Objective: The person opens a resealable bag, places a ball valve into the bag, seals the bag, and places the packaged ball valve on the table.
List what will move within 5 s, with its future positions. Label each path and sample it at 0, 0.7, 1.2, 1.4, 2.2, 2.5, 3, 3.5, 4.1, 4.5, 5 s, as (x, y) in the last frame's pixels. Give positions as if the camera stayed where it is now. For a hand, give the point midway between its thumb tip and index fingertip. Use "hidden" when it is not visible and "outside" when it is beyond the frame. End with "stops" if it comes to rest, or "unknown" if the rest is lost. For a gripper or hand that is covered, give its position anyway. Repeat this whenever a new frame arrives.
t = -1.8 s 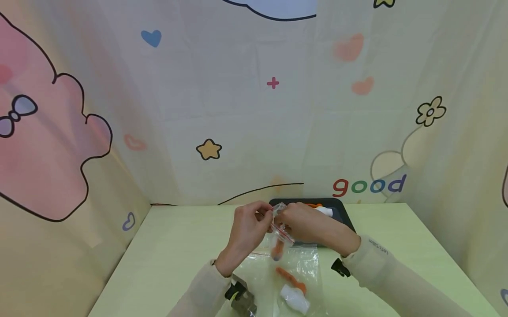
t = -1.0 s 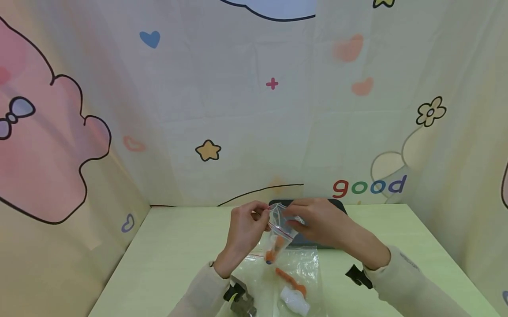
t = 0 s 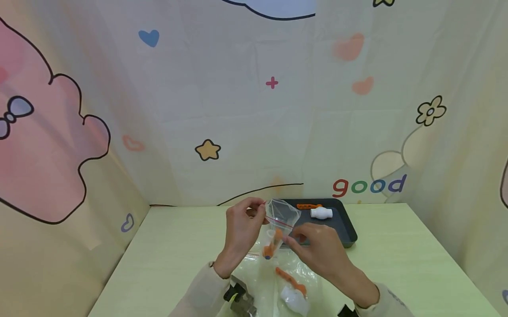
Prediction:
clear resealable bag with red zip line: (276, 231) (274, 230) (272, 231) (272, 231) (281, 238) (285, 240) (283, 243) stops
white ball valve with orange handle: (271, 247) (270, 247) (270, 247) (272, 247) (280, 251) (281, 254) (281, 257) stops
left hand: (267, 202) (262, 203) (262, 203) (260, 203) (261, 204) (277, 207) (283, 214) (282, 218) (279, 219) (277, 219) (275, 220)
right hand: (286, 235) (283, 223) (282, 220) (282, 218) (289, 211) (290, 212) (289, 215) stops

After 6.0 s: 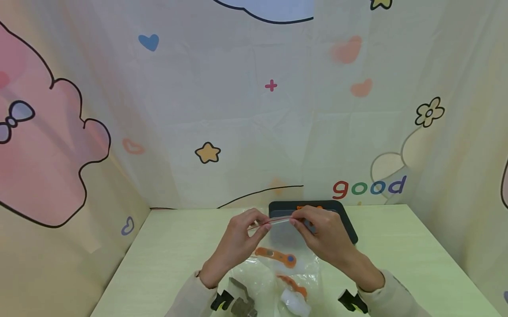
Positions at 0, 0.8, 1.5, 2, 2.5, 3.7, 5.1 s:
clear resealable bag with red zip line: (279, 245) (279, 245) (279, 245) (278, 245) (280, 244) (280, 244) (219, 259)
white ball valve with orange handle: (277, 260) (280, 260) (280, 260) (280, 259) (283, 258) (284, 259) (219, 271)
left hand: (272, 222) (268, 224) (265, 226) (261, 226) (259, 228) (253, 228) (197, 232)
right hand: (290, 219) (292, 219) (294, 219) (295, 218) (296, 217) (300, 216) (250, 234)

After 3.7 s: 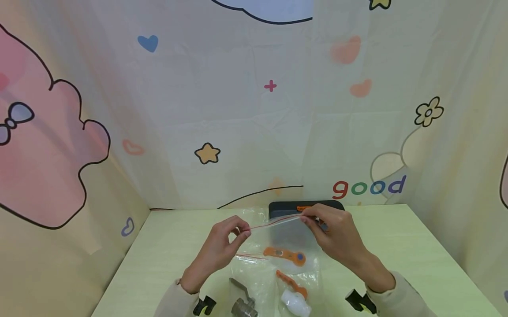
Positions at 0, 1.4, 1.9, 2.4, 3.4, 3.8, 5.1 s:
clear resealable bag with red zip line: (280, 245) (220, 258) (194, 273) (194, 276) (205, 264) (205, 265) (206, 255)
white ball valve with orange handle: (284, 259) (220, 270) (192, 282) (193, 287) (205, 274) (204, 274) (198, 264)
left hand: (252, 228) (197, 232) (176, 244) (177, 242) (194, 230) (195, 229) (248, 224)
right hand: (299, 216) (250, 235) (231, 249) (226, 244) (233, 230) (233, 226) (275, 225)

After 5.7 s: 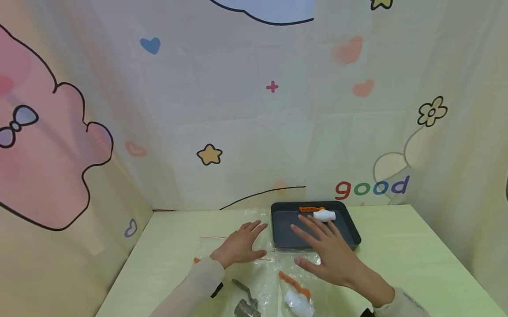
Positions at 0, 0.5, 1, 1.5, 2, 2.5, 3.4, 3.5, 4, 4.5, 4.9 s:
clear resealable bag with red zip line: (254, 220) (254, 220) (256, 222) (258, 221) (264, 227) (269, 229) (274, 227) (274, 228) (278, 230) stops
left hand: (267, 233) (265, 241) (261, 237) (260, 231) (258, 219) (262, 214) (271, 216) (272, 216) (273, 217) stops
right hand: (291, 237) (290, 247) (286, 247) (280, 237) (278, 226) (274, 220) (272, 219) (272, 219) (273, 220) (276, 219) (278, 218)

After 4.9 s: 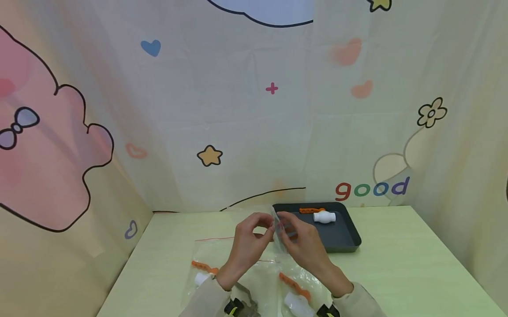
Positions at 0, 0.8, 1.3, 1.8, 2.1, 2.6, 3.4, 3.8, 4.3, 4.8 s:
clear resealable bag with red zip line: (277, 232) (278, 231) (278, 232) (279, 232) (278, 232) (275, 233) (268, 239) (264, 241) stops
left hand: (275, 220) (275, 221) (271, 222) (264, 223) (262, 225) (259, 225) (256, 226) stops
right hand: (278, 220) (284, 221) (288, 222) (299, 220) (299, 221) (295, 224) (284, 231) (283, 237) (293, 239) (300, 228)

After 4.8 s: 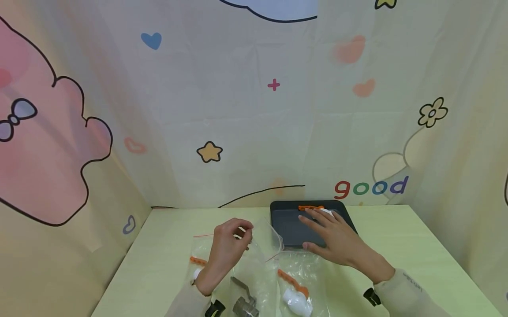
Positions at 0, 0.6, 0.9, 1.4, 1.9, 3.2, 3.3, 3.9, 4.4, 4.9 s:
white ball valve with orange handle: (321, 210) (321, 210) (321, 210) (321, 210) (311, 211) (318, 215) (318, 215) (321, 218) (324, 220) (314, 221)
right hand: (300, 226) (301, 212) (301, 208) (301, 208) (300, 210) (300, 215) (301, 216) (303, 216) (308, 207) (313, 202)

